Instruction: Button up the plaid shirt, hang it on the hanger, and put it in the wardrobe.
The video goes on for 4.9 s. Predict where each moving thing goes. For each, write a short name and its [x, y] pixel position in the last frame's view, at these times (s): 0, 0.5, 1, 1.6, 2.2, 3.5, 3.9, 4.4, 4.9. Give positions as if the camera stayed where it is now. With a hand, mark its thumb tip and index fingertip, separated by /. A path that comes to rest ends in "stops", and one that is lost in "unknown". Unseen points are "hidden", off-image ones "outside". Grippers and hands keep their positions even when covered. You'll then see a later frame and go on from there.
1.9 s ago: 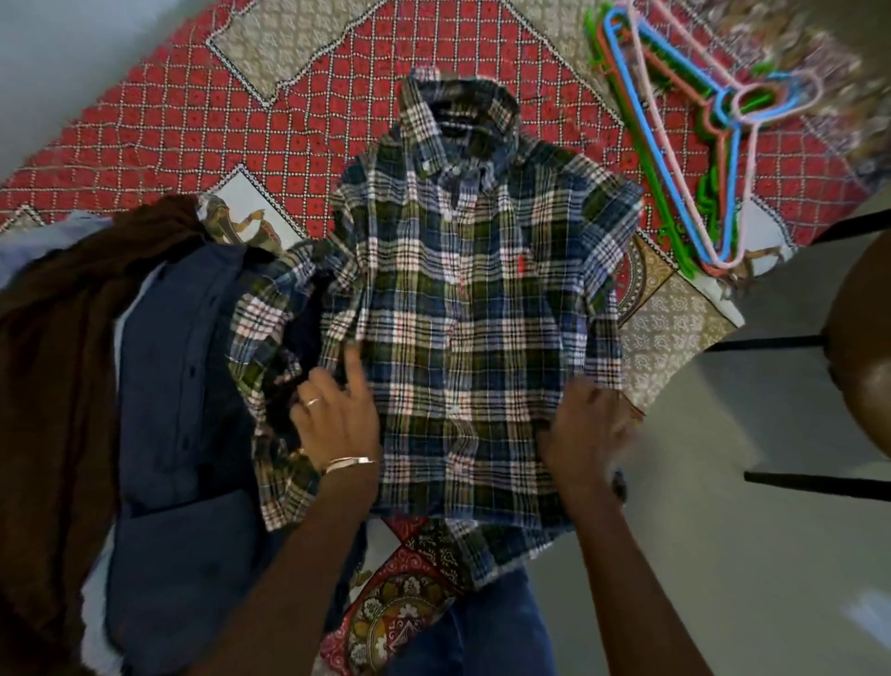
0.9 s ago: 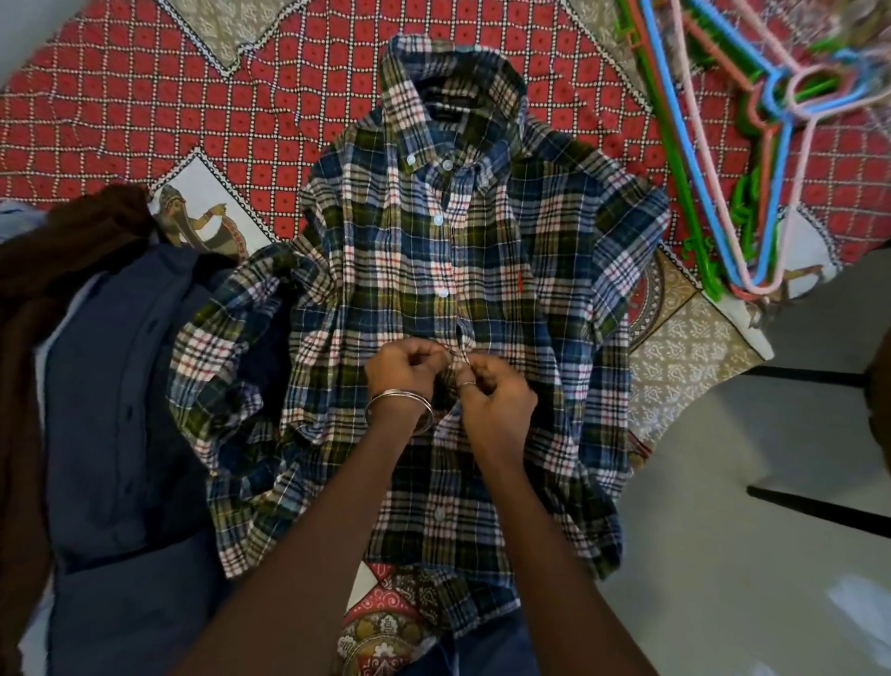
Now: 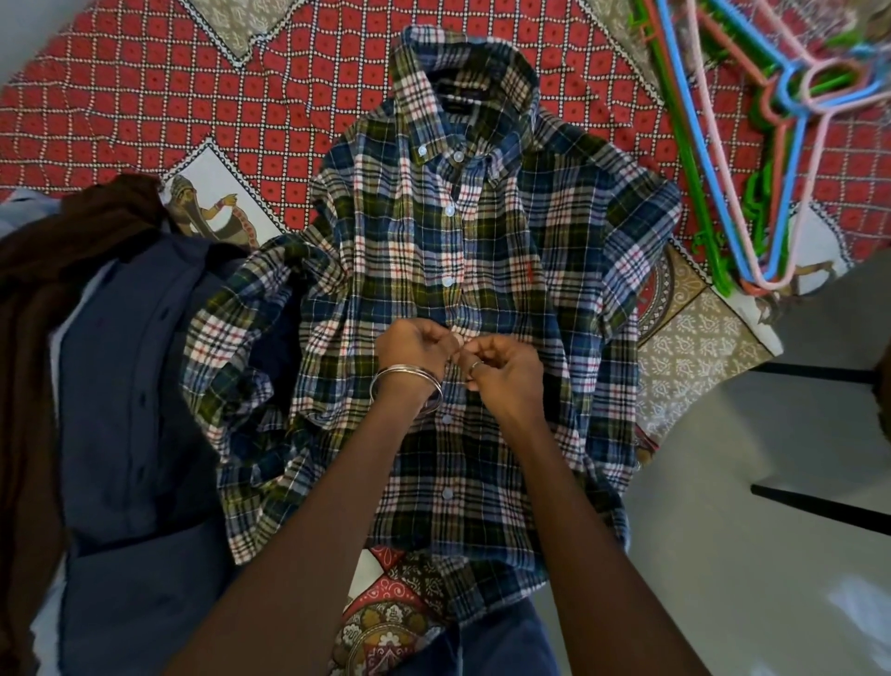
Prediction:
blue-green plaid shirt: [450, 328] [453, 329] [453, 333] [455, 329] [454, 326] [439, 341] [442, 341] [444, 335] [444, 301]
left hand: [453, 341]/[452, 343] [415, 317]/[420, 310] [440, 291]/[444, 290] [458, 277]/[458, 275] [464, 261]/[458, 272] [193, 171]/[171, 187] [437, 259]/[423, 214] [418, 249]/[399, 260] [396, 51]/[381, 16]
right hand: [460, 355]/[461, 358] [489, 329]/[488, 335] [463, 319]/[474, 293] [476, 279]/[475, 270] [466, 278]/[466, 283] [676, 227]/[685, 236] [554, 201]/[566, 143] [543, 163]/[556, 100] [561, 104]/[573, 68]

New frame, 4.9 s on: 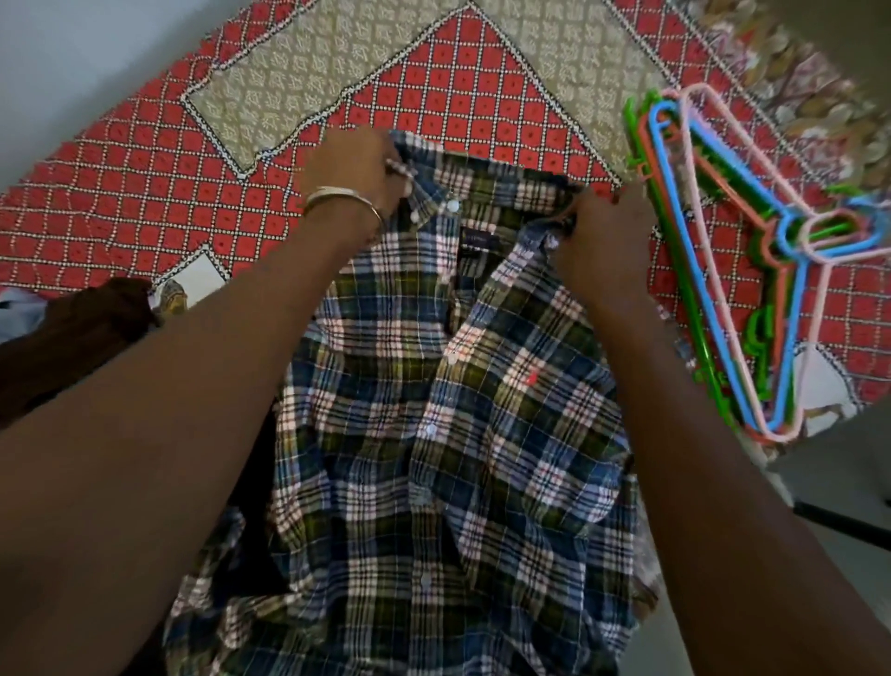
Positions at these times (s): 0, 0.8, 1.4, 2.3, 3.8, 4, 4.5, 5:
blue-green plaid shirt: [439, 418] [433, 409] [433, 409] [440, 410] [444, 407] [450, 410] [447, 411] [450, 402]
pink plastic hanger: [774, 265] [774, 265] [785, 259] [574, 174] [506, 191] [486, 146] [516, 240] [514, 262]
left hand: [403, 178]/[390, 142] [453, 313]/[462, 329] [653, 262]/[662, 257] [494, 189]/[504, 184] [374, 155]/[367, 185] [377, 151]/[379, 181] [324, 156]/[319, 168] [363, 126]/[346, 118]
right hand: [568, 234]/[581, 198] [621, 334]/[612, 328] [820, 277]/[825, 307] [637, 192]/[620, 177] [574, 155]/[569, 152] [561, 130]/[561, 122] [578, 171]/[568, 159] [564, 193]/[567, 209]

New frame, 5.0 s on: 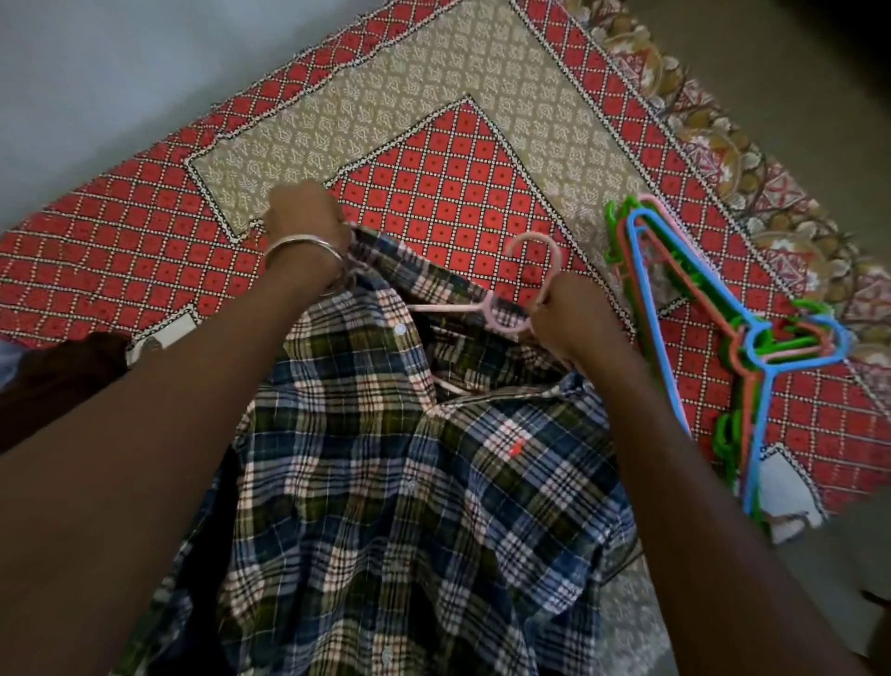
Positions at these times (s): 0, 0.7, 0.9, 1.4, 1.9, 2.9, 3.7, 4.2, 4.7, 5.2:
blue-green plaid shirt: [418, 481] [428, 450] [424, 474] [414, 501] [413, 552] [412, 555] [413, 566] [411, 563] stops
pink plastic hanger: [490, 346] [456, 363] stops
left hand: [348, 223]/[332, 213] [366, 321]/[352, 336] [345, 440]/[265, 435] [297, 467]/[300, 472] [284, 619]/[236, 553] [415, 448]/[416, 444] [430, 432]/[418, 447] [425, 426]/[421, 442] [423, 432]/[412, 421] [431, 386]/[432, 376]
right hand: [534, 300]/[538, 312] [544, 272]/[559, 248] [565, 409]/[588, 399] [526, 529]/[550, 542] outside [435, 466]/[473, 444] [448, 445]/[442, 443] [431, 450]/[434, 457] [446, 454]/[435, 465] [460, 403]/[471, 373]

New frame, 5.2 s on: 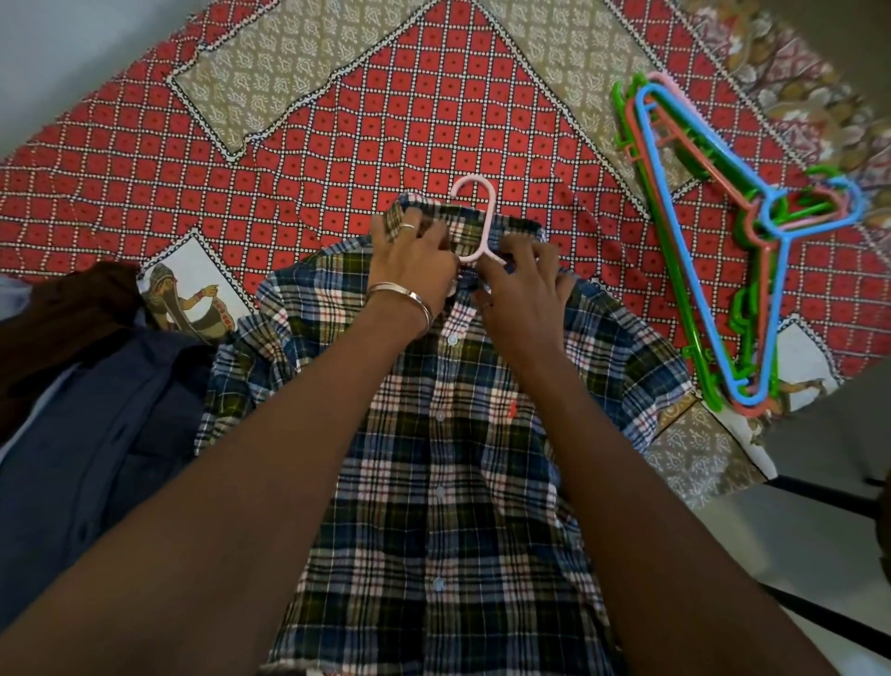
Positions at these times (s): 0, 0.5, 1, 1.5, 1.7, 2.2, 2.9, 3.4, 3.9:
blue-green plaid shirt: [443, 446] [446, 443] [440, 443] [444, 445] [441, 445] [443, 438] [443, 420] [443, 419] [471, 431]
pink plastic hanger: [469, 265] [469, 265] [469, 265] [469, 265] [469, 265] [469, 265] [521, 211] [495, 205] [593, 177]
left hand: [447, 280]/[447, 272] [465, 266]/[467, 259] [468, 278]/[467, 274] [470, 276]/[470, 223] [473, 289]/[464, 223] [436, 258]/[395, 179] [291, 296]/[264, 248] [390, 214]/[371, 144] [308, 222]/[310, 190]
right hand: [478, 294]/[486, 264] [471, 290]/[482, 277] [469, 279]/[476, 272] [497, 269]/[485, 264] [489, 273]/[480, 271] [507, 202]/[508, 208] [541, 164]/[550, 166] [516, 161]/[528, 136] [629, 133]/[650, 105]

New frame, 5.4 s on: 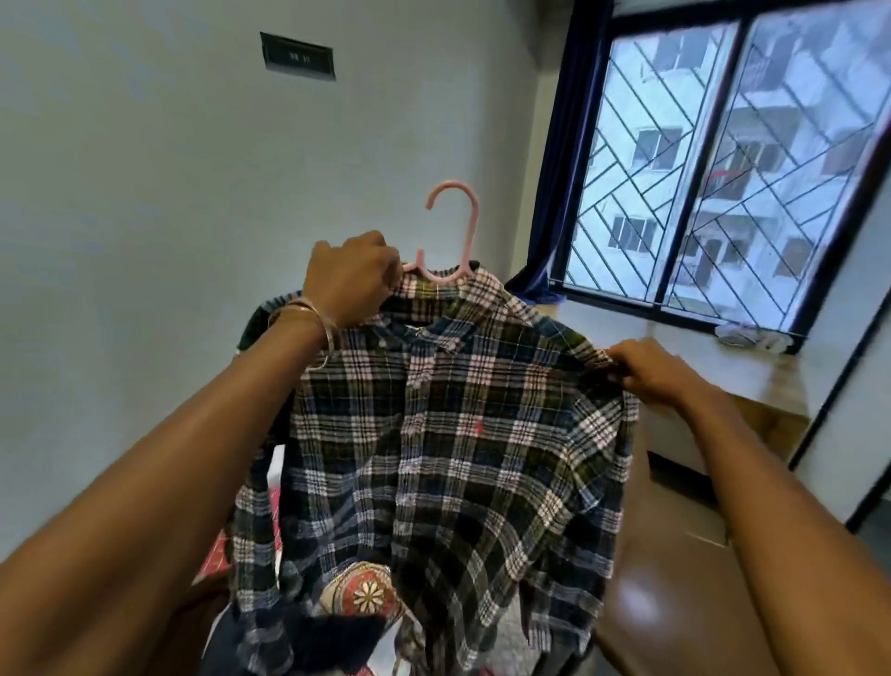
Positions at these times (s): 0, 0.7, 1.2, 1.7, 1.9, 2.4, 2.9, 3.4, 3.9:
blue-green plaid shirt: [425, 474] [476, 478] [458, 473] [432, 480] [448, 480] [595, 496] outside outside outside
pink plastic hanger: [437, 293] [510, 285] [516, 322] [502, 319] [497, 327] [670, 324] outside outside outside
left hand: [388, 267]/[393, 277] [445, 287]/[435, 247] [365, 298]/[368, 299] [386, 322]/[365, 310] [428, 313]/[424, 303] [587, 320]/[575, 275] outside outside outside
right hand: [613, 380]/[600, 369] [578, 303]/[565, 280] [546, 301]/[537, 294] [535, 267]/[533, 269] [528, 279]/[524, 277] [716, 262]/[717, 265] outside outside outside

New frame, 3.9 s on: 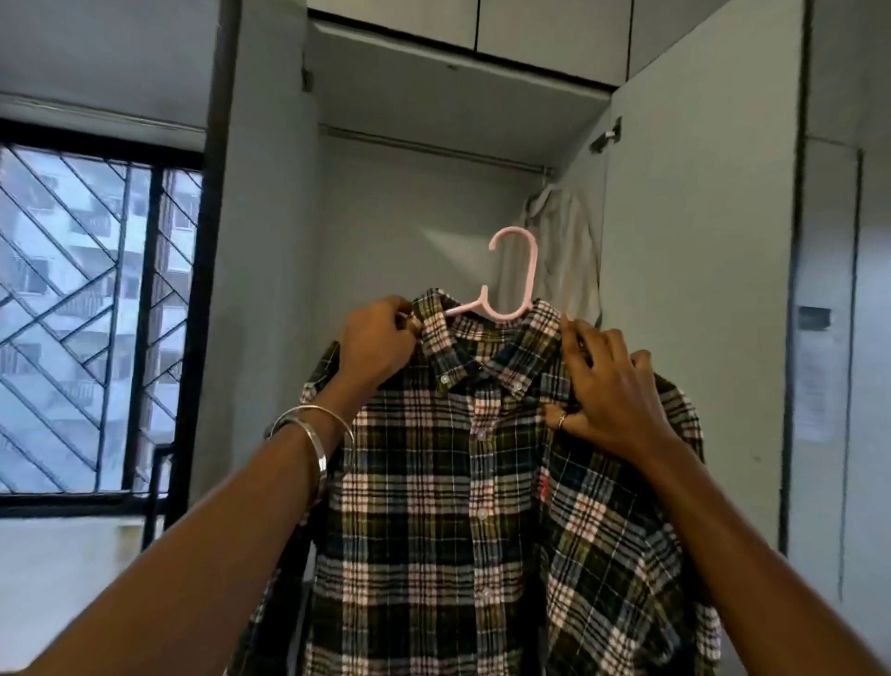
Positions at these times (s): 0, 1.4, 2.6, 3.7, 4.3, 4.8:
blue-green plaid shirt: [480, 530] [505, 289] [512, 304] [546, 320] [546, 320] hidden
pink plastic hanger: [497, 329] [514, 213] [499, 216] hidden hidden hidden
left hand: [416, 324]/[414, 310] [476, 248]/[472, 233] [489, 280]/[493, 270] [478, 444]/[481, 407] outside unknown
right hand: [552, 431]/[576, 341] [519, 228]/[538, 204] [541, 219]/[525, 241] [569, 402]/[559, 409] [486, 669]/outside unknown

